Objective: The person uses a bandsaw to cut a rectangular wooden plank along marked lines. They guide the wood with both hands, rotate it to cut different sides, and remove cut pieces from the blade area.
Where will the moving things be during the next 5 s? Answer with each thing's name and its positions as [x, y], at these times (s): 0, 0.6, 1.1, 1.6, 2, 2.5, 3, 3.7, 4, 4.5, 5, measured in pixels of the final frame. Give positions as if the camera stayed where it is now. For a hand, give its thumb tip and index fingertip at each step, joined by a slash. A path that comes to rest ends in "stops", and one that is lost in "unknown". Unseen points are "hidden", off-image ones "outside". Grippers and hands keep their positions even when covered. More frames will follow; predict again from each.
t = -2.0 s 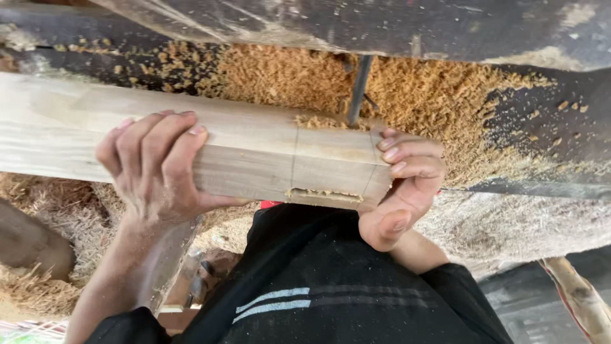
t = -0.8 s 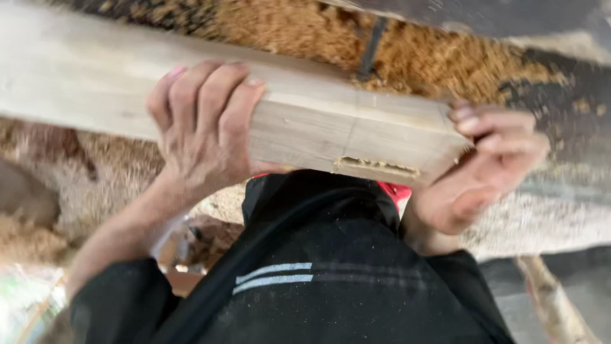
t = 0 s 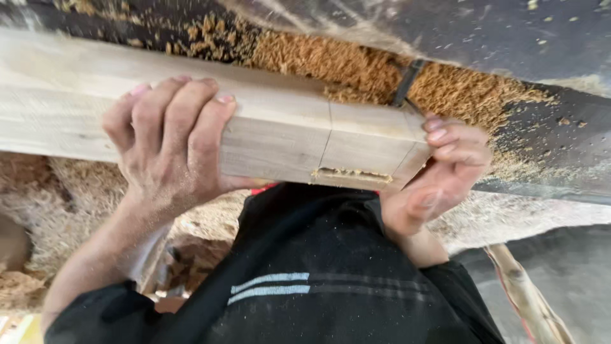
pale wooden beam with a mortise slot: [215, 115] [273, 118] [274, 130] [231, 117] [227, 149] [110, 175] [126, 201] [129, 186] [131, 180] [133, 169] [133, 169]
pale wooden beam with dark knots and pencil lines: hidden hidden hidden hidden hidden hidden [148, 225] [206, 113] [221, 84] [185, 130] [170, 206]
left hand: [283, 179]/[229, 103] [327, 191]/[288, 124] [291, 163]/[248, 101] [282, 157]/[231, 78] [236, 197]/[126, 163] [140, 179]/[163, 151] [109, 208]/[134, 199] unknown
right hand: [442, 189]/[455, 155] [504, 193]/[508, 161] [460, 191]/[471, 145] [367, 152]/[406, 123] [333, 174]/[366, 149] [200, 235]/[158, 225] [233, 253]/[203, 244] [189, 114]/[148, 93] [190, 120]/[148, 107] [191, 119]/[142, 105] [206, 171]/[210, 156]

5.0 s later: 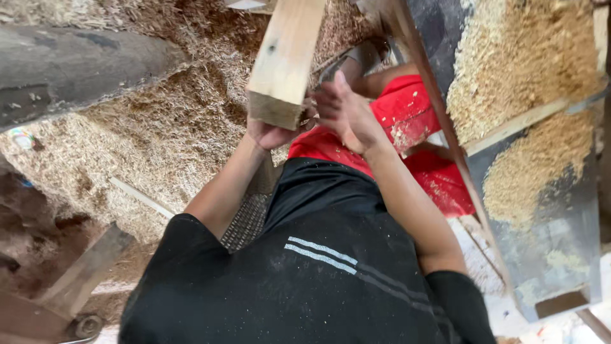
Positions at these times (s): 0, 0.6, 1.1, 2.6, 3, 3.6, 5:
pale wooden beam with dark knots and pencil lines: [288, 53] [327, 42] [304, 104] [472, 139] [499, 130] [543, 56] outside
left hand: [269, 46]/[317, 61] outside outside [440, 142]/[446, 109] [427, 141]/[484, 84] [441, 126]/[507, 57] [486, 64]/outside
right hand: [340, 62]/[324, 60] [318, 85]/[300, 78] [327, 173]/[321, 138] [471, 210]/[513, 189] [540, 216]/[550, 192] [523, 202]/[522, 191] [561, 159]/[558, 153]

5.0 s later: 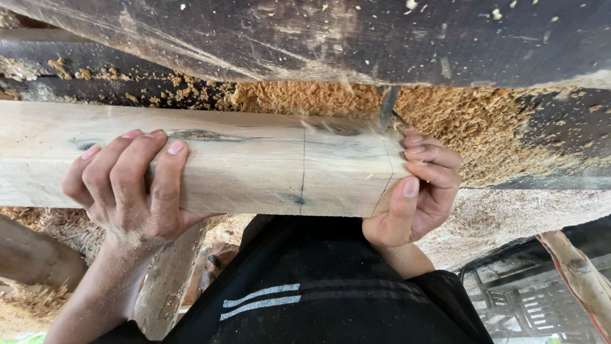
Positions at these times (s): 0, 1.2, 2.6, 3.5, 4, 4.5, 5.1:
pale wooden beam with dark knots and pencil lines: [205, 162] [207, 168] [216, 169] [205, 178] [214, 170] [223, 163] [226, 173]
left hand: [239, 197]/[178, 146] [242, 182]/[186, 150] [238, 180]/[195, 155] [262, 192]/[204, 147] [260, 206]/[207, 165] [245, 188]/[203, 159] [270, 203]/[216, 147]
right hand: [415, 180]/[416, 164] [418, 184]/[420, 169] [424, 176]/[421, 167] [430, 176]/[435, 163] [442, 182]/[443, 170] [456, 174]/[454, 160] [434, 181]/[449, 164]

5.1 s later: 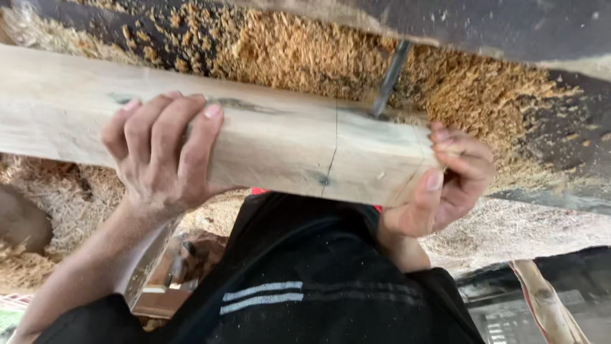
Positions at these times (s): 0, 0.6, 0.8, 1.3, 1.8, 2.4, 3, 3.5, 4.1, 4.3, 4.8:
pale wooden beam with dark knots and pencil lines: [218, 132] [220, 126] [214, 122] [224, 138] [224, 131] [227, 137] [228, 134] [239, 129] [232, 139] [232, 138] [239, 135]
left hand: [259, 175]/[211, 104] [263, 174]/[207, 112] [261, 167]/[206, 107] [271, 187]/[224, 108] [271, 177]/[223, 116] [275, 174]/[225, 108] [271, 174]/[233, 117] [274, 184]/[225, 120] [281, 179]/[253, 118] [280, 184]/[245, 120] [281, 185]/[241, 122]
right hand: [430, 171]/[447, 155] [452, 169]/[460, 149] [455, 161]/[456, 146] [434, 163]/[449, 149] [455, 173]/[464, 154] [450, 166]/[464, 145] [465, 181]/[470, 160] [472, 171]/[473, 146] [470, 177]/[482, 160] [468, 181]/[478, 164] [478, 183]/[481, 160]

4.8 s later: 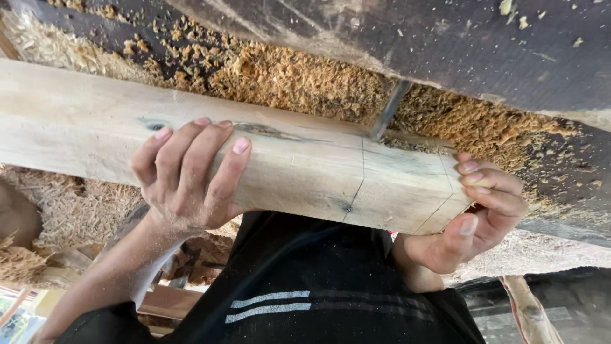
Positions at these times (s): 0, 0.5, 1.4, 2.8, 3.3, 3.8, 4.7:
pale wooden beam with dark knots and pencil lines: [236, 153] [236, 150] [235, 153] [251, 148] [235, 153] [215, 154] [210, 138]
left hand: [275, 203]/[239, 140] [237, 150]/[244, 137] [263, 173]/[251, 136] [277, 187]/[244, 140] [271, 181]/[237, 130] [243, 159]/[216, 125] [236, 170]/[181, 117]
right hand: [474, 219]/[478, 194] [493, 211]/[493, 187] [481, 211]/[489, 194] [495, 207]/[499, 180] [482, 202]/[479, 173] [450, 204]/[462, 172] [433, 208]/[439, 173]

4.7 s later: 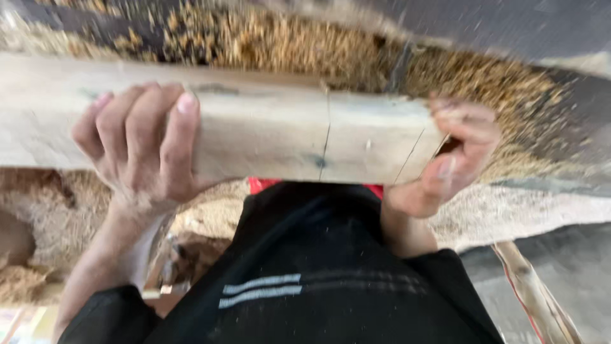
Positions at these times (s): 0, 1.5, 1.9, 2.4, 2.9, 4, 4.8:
pale wooden beam with dark knots and pencil lines: [218, 124] [254, 126] [241, 125] [209, 119] [251, 120] [207, 95] [203, 102]
left hand: [244, 157]/[186, 105] [282, 156]/[245, 97] [237, 134]/[251, 113] [234, 157]/[173, 90] [277, 177]/[239, 106] [224, 130]/[200, 51] [353, 217]/[352, 134]
right hand: [442, 169]/[443, 136] [490, 147]/[496, 124] [539, 158]/[508, 136] [448, 139]/[451, 135] [485, 140]/[498, 135] [416, 114]/[423, 109] [431, 196]/[497, 154]

